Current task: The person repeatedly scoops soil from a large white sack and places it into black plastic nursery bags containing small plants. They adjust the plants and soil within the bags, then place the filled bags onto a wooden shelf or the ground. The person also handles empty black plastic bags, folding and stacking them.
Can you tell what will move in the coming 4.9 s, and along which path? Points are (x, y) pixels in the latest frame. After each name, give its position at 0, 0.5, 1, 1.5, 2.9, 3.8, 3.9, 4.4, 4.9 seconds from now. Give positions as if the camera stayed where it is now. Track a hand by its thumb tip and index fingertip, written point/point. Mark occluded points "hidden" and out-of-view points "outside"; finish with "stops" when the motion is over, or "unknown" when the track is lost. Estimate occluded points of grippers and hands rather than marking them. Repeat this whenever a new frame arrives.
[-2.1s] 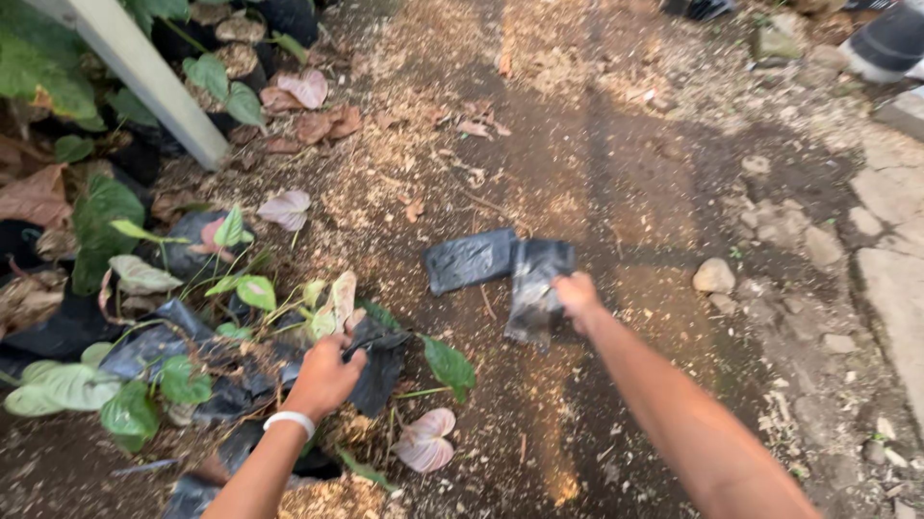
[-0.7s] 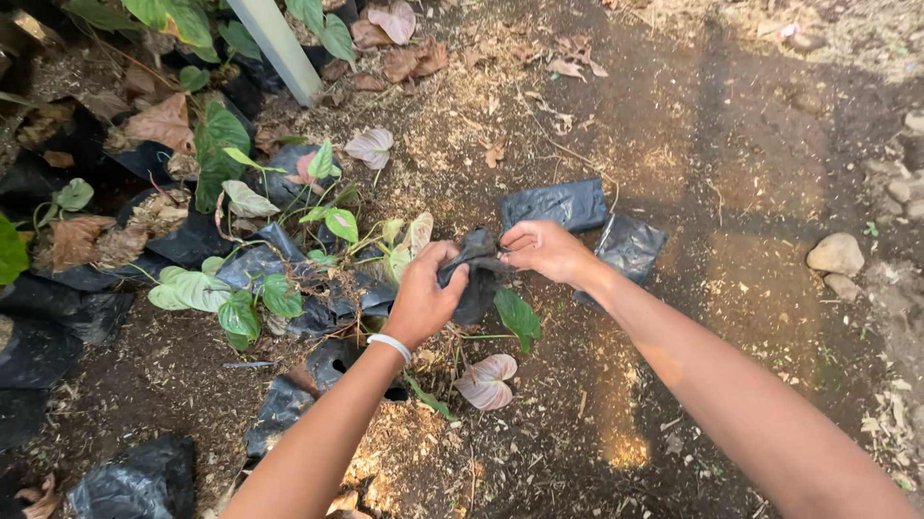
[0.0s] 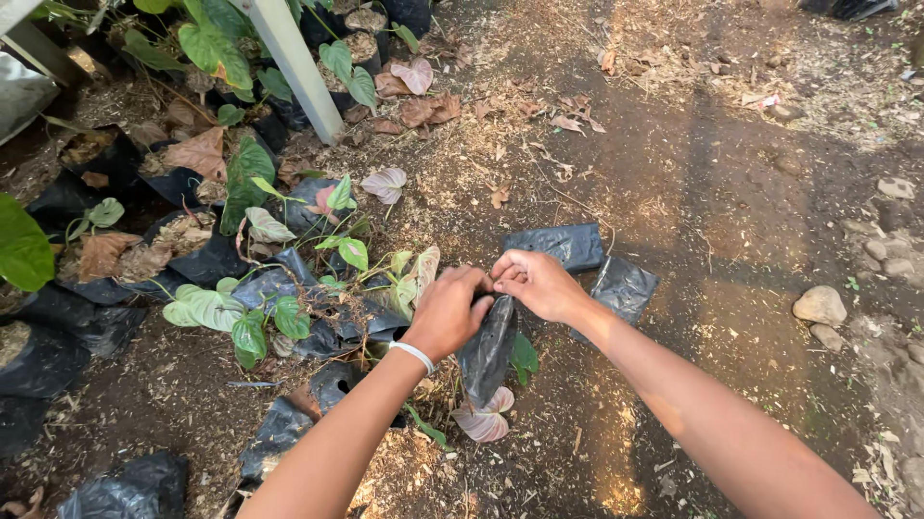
black plastic nursery bag: (488, 346) (473, 302) (465, 276) (456, 261) (571, 231) (566, 296) (577, 324) (631, 292) (650, 261)
left hand: (485, 301)/(480, 288) (428, 257)/(429, 254) (403, 249)/(402, 253) (394, 246)/(396, 251) (491, 281)/(493, 285) (474, 259)/(478, 254) (473, 264)/(478, 260) (572, 318)/(549, 295) (602, 318)/(581, 287)
right hand: (499, 283)/(498, 278) (511, 270)/(513, 283) (526, 245)/(512, 256) (507, 281)/(504, 270) (522, 236)/(517, 235) (514, 334)/(516, 323) (534, 348)/(536, 343) (627, 311)/(659, 310) (636, 299)/(660, 283)

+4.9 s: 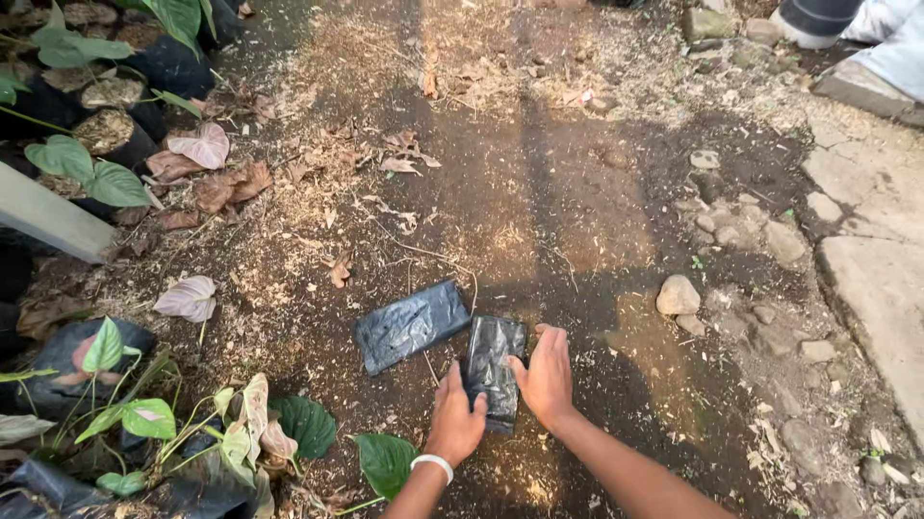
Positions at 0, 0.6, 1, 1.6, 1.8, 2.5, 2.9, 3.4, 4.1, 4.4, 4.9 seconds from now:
black plastic nursery bag: (495, 369) (461, 450) stops
black plastic nursery bag: hidden hidden outside outside outside (318, 475) (277, 494) outside (278, 474) (258, 470) (268, 468)
left hand: (480, 397)/(450, 363) outside outside outside/(233, 504) (241, 494)/(226, 469) (251, 479)/(228, 458) (195, 485)/(168, 481) outside/(173, 497) outside (231, 510)/(197, 493) (172, 500)/(158, 485)
right hand: (509, 363)/(528, 339) (456, 386)/(451, 358) (408, 431)/(401, 406) outside/(279, 494) (331, 486)/(304, 467) (302, 515)/(301, 451) (324, 469)/(300, 467) (351, 492)/(298, 484) (293, 418)/(304, 410) (242, 506)/(246, 490) (325, 394)/(319, 398)

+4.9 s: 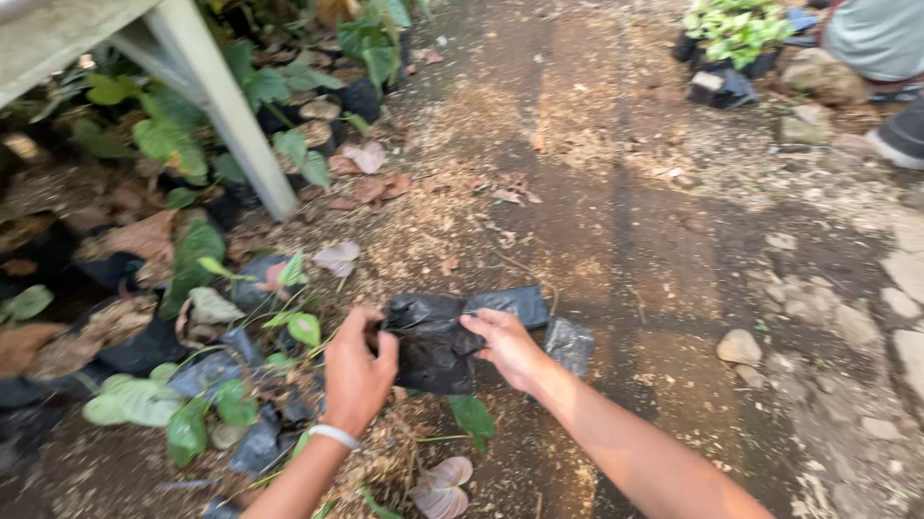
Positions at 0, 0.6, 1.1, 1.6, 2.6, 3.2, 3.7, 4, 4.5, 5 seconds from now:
black plastic nursery bag: (430, 343) (439, 336) (417, 349) (399, 322) (466, 290) (452, 348) (459, 343) (471, 354) (447, 387) (469, 376)
left hand: (385, 331)/(379, 320) (373, 338)/(366, 327) (348, 318)/(342, 316) (331, 319)/(336, 323) (412, 334)/(411, 332) (425, 338)/(425, 339) (438, 377)/(430, 354) (434, 385)/(431, 364) (436, 368)/(423, 389) (450, 400)/(455, 384)
right hand: (470, 313)/(462, 318) (476, 304)/(473, 307) (470, 303)/(462, 312) (458, 331)/(440, 326) (447, 326)/(432, 327) (451, 387)/(443, 376) (494, 348)/(493, 325) (487, 330)/(488, 332) (463, 332)/(476, 323) (477, 318)/(486, 329)

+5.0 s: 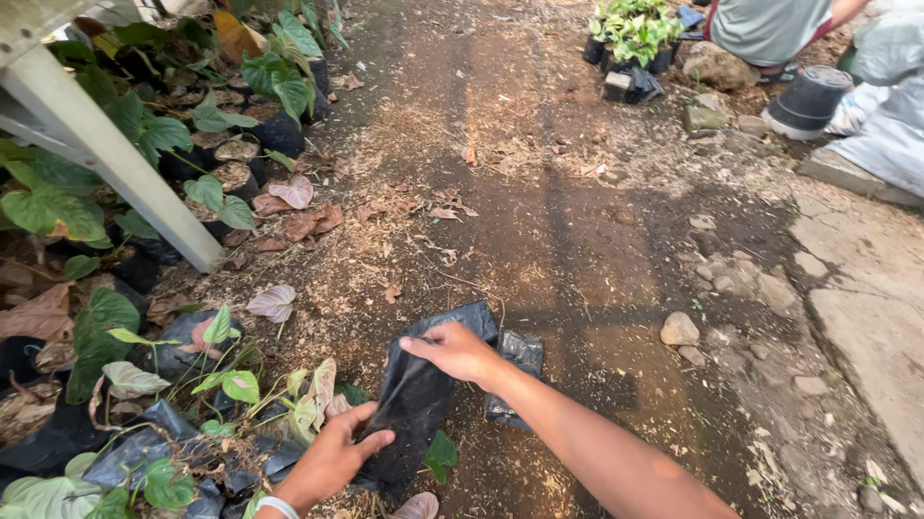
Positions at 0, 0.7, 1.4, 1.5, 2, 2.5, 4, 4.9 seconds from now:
black plastic nursery bag: (410, 411) (409, 392) (372, 415) (367, 422) (354, 387) (380, 334) (502, 371) (502, 371)
left hand: (392, 440)/(397, 421) (371, 424)/(360, 432) (349, 376)/(326, 386) (328, 365)/(305, 385) (271, 353)/(273, 387) (298, 359)/(323, 361) outside outside
right hand: (408, 349)/(421, 357) (446, 333)/(457, 355) (368, 405)/(374, 387) (375, 412)/(378, 395) (422, 341)/(414, 353) (416, 388)/(381, 405) (532, 354)/(560, 346) (481, 381)/(480, 371)

